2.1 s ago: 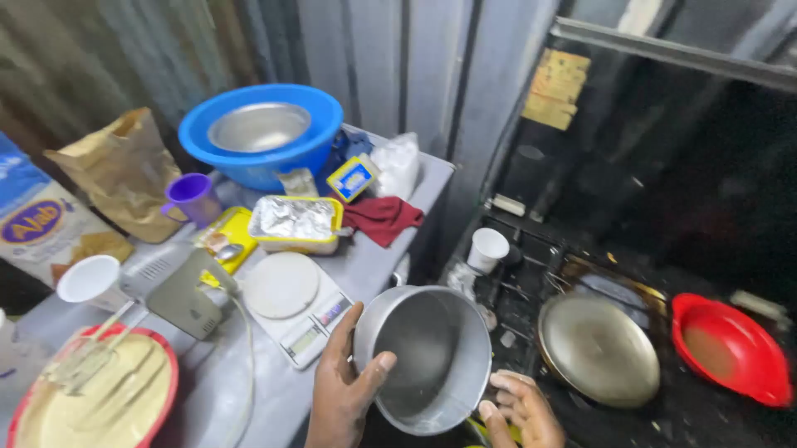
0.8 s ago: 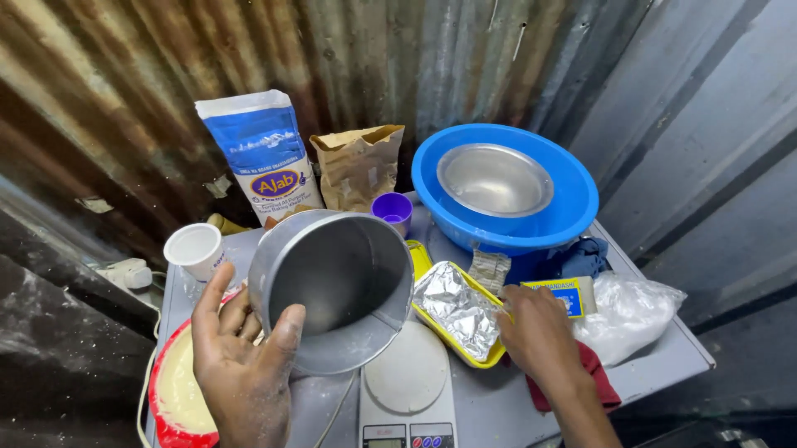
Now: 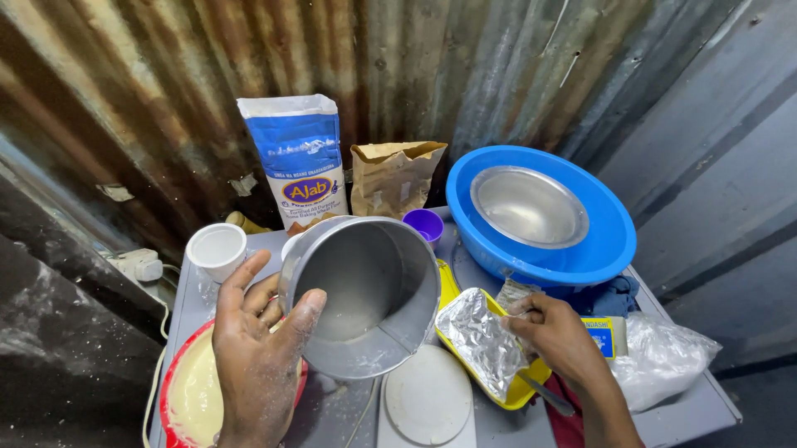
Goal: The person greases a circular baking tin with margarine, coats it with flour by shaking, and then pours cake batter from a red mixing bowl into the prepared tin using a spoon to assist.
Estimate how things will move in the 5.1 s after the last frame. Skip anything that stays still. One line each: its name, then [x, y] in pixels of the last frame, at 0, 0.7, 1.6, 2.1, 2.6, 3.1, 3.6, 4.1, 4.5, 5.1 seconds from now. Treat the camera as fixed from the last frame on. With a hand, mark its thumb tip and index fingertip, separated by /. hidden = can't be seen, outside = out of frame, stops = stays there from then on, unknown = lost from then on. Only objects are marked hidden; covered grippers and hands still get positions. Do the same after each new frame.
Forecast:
round metal baking tin: [360, 296] [377, 299] [415, 295] [467, 295] [478, 296] [414, 252] [400, 256] [417, 263] [426, 271] [445, 281]
silver foil cover: [481, 339] [484, 328] [488, 369] [484, 356] [481, 347] [478, 340] hidden hidden hidden hidden
left hand: [315, 297]/[266, 253] [334, 298]/[289, 254] [388, 275]/[341, 228] [448, 273]/[434, 234] [469, 284]/[410, 226] [380, 255]/[336, 217] [369, 264]/[327, 223] [385, 269]/[343, 225] [392, 275]/[354, 233] [427, 279]/[382, 235]
right hand: [502, 320]/[508, 316] [500, 282]/[500, 287] [458, 383]/[458, 326] [491, 373]/[481, 320] [498, 376]/[480, 369] [506, 354]/[525, 365] [457, 289]/[445, 263] [504, 377]/[476, 336] [495, 380]/[473, 349] [550, 347]/[539, 300]

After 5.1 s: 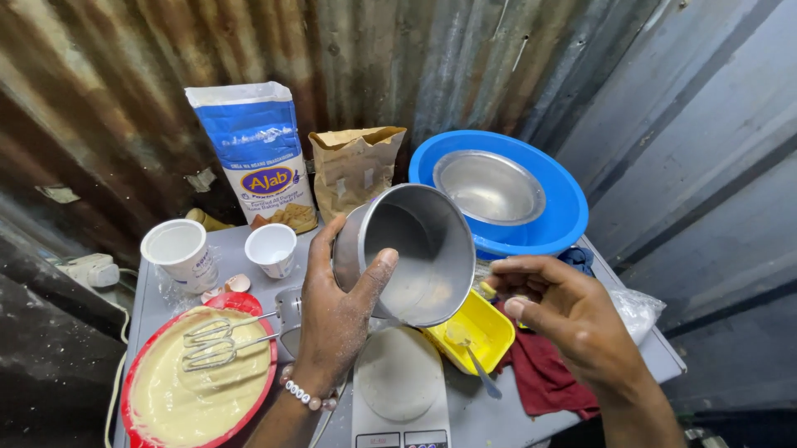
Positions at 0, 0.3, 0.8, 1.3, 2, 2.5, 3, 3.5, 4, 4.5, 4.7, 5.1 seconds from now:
round metal baking tin: [406, 255] [443, 270] [534, 349] outside outside outside outside outside outside outside outside outside
left hand: [388, 253]/[343, 216] [420, 267]/[383, 218] [498, 329]/[484, 288] [522, 442]/[518, 396] unknown
right hand: [507, 309]/[497, 268] [418, 378]/[425, 327] [489, 437]/[504, 389] outside outside outside outside outside outside outside outside outside

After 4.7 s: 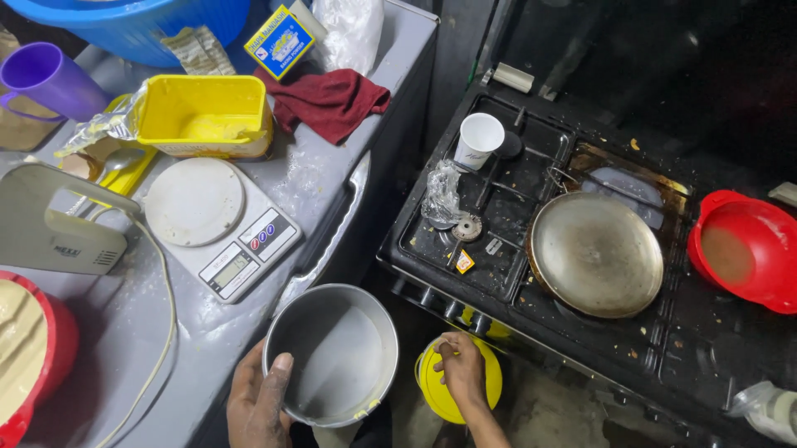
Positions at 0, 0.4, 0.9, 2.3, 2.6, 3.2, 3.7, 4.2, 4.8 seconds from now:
round metal baking tin: [331, 356] [331, 361] [336, 340] [251, 241] [162, 177] [173, 97] [174, 61] [143, 42] [167, 35]
left hand: [282, 358]/[272, 336] [284, 365]/[273, 345] [293, 345]/[283, 324] [202, 224]/[200, 195] [96, 174]/[88, 143] [119, 71]/[109, 44] [124, 18]/[119, 2] [90, 7]/outside [130, 10]/outside
right hand: [441, 342]/[439, 336] [420, 310]/[427, 311] [429, 306]/[415, 309] [265, 241]/[235, 211] [151, 280]/[157, 256] [252, 187]/[221, 170] [280, 154]/[240, 139] [246, 139]/[221, 125] [290, 154]/[241, 124]

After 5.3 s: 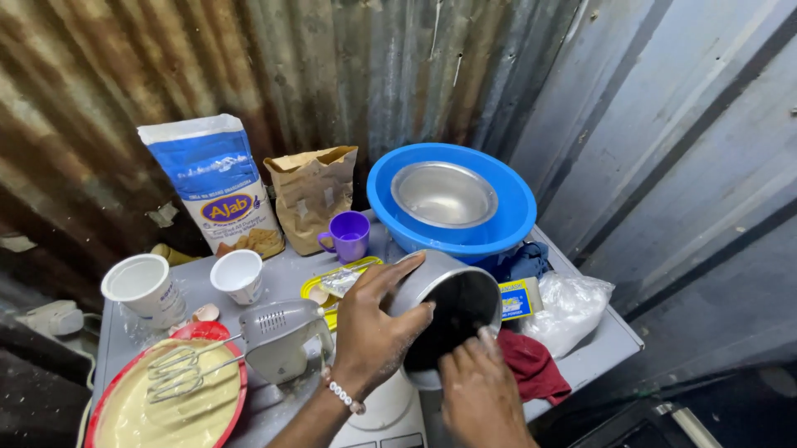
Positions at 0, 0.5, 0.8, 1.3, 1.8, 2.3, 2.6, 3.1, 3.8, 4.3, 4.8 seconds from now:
round metal baking tin: [446, 314] [462, 351] [465, 337] [464, 335] [463, 348] [473, 374] [467, 372] [463, 384] [456, 381] [433, 367] [428, 353]
left hand: [426, 308]/[420, 258] [445, 320]/[448, 279] [437, 325]/[447, 280] [443, 319]/[440, 283] [436, 330]/[428, 303] [446, 331]/[443, 305] [443, 335]/[440, 310] [440, 331]/[432, 314] [427, 334]/[422, 318] [413, 332]/[410, 294] [400, 348]/[382, 299]
right hand: [444, 399]/[434, 369] [485, 376]/[485, 372] [443, 404]/[441, 392] [449, 413]/[444, 400] [458, 396]/[457, 373] [443, 401]/[440, 392] [443, 408]/[435, 388] outside/[407, 434] outside [440, 434]/[427, 406] [423, 404]/[403, 410]

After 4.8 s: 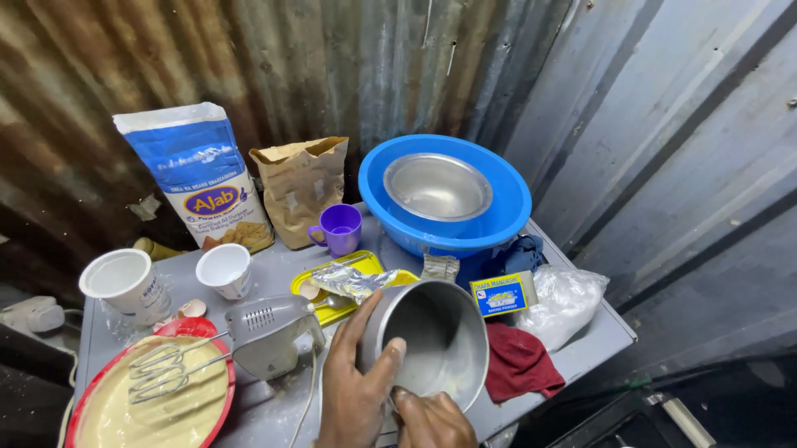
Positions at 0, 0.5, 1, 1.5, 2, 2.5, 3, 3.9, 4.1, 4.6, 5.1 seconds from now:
round metal baking tin: [426, 346] [420, 366] [416, 337] [436, 335] [415, 345] [404, 346] [384, 348] outside outside outside outside
large white plastic cup: [124, 286] [124, 286] [124, 286] [124, 286] [124, 286] [124, 286] [124, 286] [124, 286] [124, 286] [102, 277] [70, 275]
left hand: [398, 341]/[379, 290] [410, 322]/[406, 292] [390, 340]/[370, 283] [414, 356]/[381, 284] [399, 351]/[369, 289] [383, 338]/[363, 286] [342, 360]/[319, 292] outside outside outside outside
right hand: [421, 398]/[400, 403] [421, 429]/[407, 406] [402, 400]/[388, 405] [434, 408]/[415, 412] [437, 412]/[421, 415] [431, 400]/[427, 406] [385, 432]/[374, 420] [225, 304]/[228, 259] [187, 299]/[179, 235] [136, 301]/[104, 248] [136, 289]/[26, 244]

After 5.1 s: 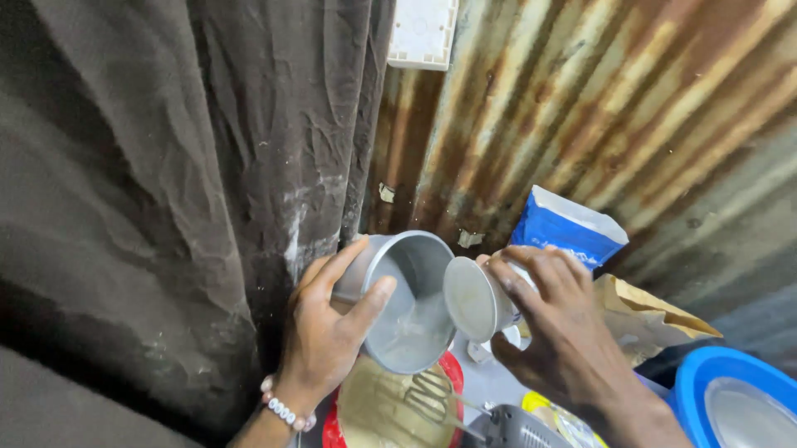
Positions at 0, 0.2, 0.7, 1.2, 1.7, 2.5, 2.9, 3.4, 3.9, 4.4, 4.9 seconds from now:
round metal baking tin: [398, 300] [452, 311] [505, 318] [486, 263] [398, 247] [516, 279] outside outside outside outside outside
large white plastic cup: [483, 296] [528, 308] [632, 272] [532, 277] [465, 251] [464, 283] [464, 300] stops
left hand: [386, 280]/[367, 236] [456, 289]/[426, 236] [527, 280]/[496, 219] [488, 240]/[463, 195] [404, 232]/[385, 189] [558, 269]/[558, 211] outside/[793, 341] outside outside outside outside
right hand: [492, 328]/[483, 259] [538, 339]/[493, 287] [560, 339]/[513, 314] [536, 323]/[535, 251] [454, 272]/[480, 223] [544, 279]/[532, 243] outside/[733, 416] outside outside outside outside

